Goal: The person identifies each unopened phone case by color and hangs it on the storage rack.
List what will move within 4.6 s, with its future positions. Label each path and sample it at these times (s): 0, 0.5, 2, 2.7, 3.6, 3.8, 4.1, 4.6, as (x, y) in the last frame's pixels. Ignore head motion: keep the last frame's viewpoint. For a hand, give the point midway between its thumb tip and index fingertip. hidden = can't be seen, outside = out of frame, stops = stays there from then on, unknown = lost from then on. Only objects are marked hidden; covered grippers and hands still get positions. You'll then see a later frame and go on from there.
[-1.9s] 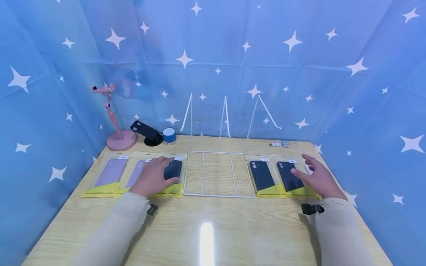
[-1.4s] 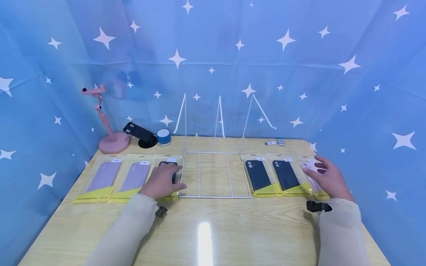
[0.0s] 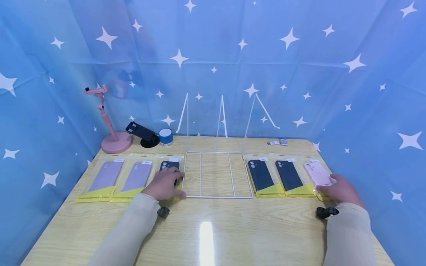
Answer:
pink phone case in yellow packet: (319, 174) (319, 173) (330, 163) (295, 151) (290, 160) (289, 160) (286, 157) (281, 155)
right hand: (331, 181) (330, 182) (340, 167) (312, 162) (312, 175) (313, 177) (309, 175) (301, 170)

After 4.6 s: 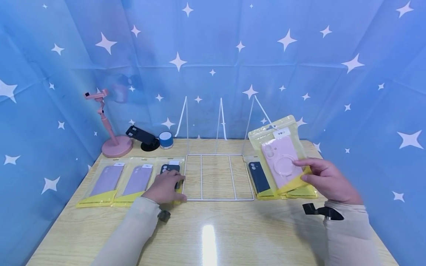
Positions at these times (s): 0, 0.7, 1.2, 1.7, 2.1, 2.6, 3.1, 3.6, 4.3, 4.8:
pink phone case in yellow packet: (280, 156) (270, 148) (266, 140) (263, 131) (261, 127) (259, 127) (259, 127) (252, 119) stops
right hand: (302, 171) (289, 161) (286, 156) (284, 152) (282, 152) (279, 153) (279, 153) (283, 152) (297, 164) (301, 175)

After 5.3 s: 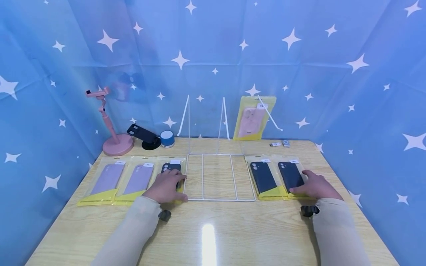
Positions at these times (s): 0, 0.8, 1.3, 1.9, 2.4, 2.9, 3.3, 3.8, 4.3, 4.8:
black phone case in yellow packet: (292, 177) (294, 176) (295, 172) (292, 156) (265, 158) (250, 163) (246, 165) (243, 169) (238, 167) (233, 164)
right hand: (302, 181) (307, 176) (310, 175) (305, 162) (282, 166) (268, 172) (266, 175) (263, 180) (256, 179) (251, 176)

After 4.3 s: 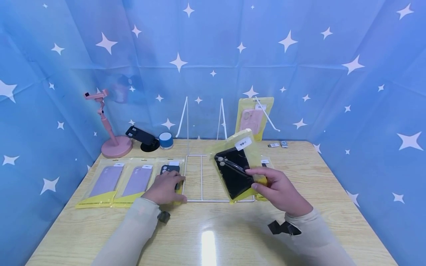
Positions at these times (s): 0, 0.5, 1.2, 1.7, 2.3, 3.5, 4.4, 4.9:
black phone case in yellow packet: (236, 167) (231, 164) (227, 160) (227, 153) (224, 143) (226, 129) (228, 126) (221, 122)
right hand: (254, 179) (249, 177) (244, 172) (244, 163) (239, 156) (243, 151) (250, 149) (253, 148)

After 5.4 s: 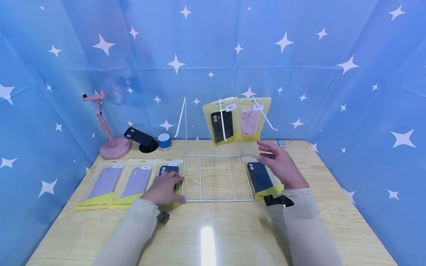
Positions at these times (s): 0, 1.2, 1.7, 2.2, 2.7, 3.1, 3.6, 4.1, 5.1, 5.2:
black phone case in yellow packet: (260, 177) (260, 177) (260, 176) (260, 177) (259, 176) (258, 176) (257, 176) (256, 174) (265, 169) (268, 168)
right hand: (263, 150) (272, 173) (269, 173) (269, 175) (275, 173) (273, 172) (271, 173) (270, 175) (280, 172) (283, 172)

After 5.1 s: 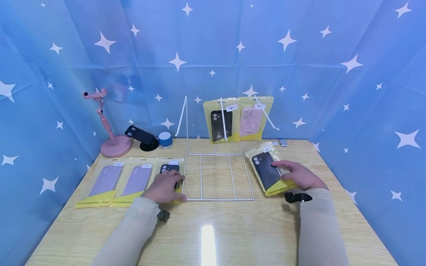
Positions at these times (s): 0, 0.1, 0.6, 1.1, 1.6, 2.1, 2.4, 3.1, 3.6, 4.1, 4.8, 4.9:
black phone case in yellow packet: (267, 169) (270, 168) (271, 162) (258, 158) (251, 160) (249, 165) (248, 167) (244, 165) (241, 164) (236, 159) (226, 150) (226, 150)
right hand: (281, 172) (284, 172) (287, 168) (276, 165) (271, 168) (271, 173) (270, 176) (265, 173) (262, 172) (257, 170) (244, 162) (243, 162)

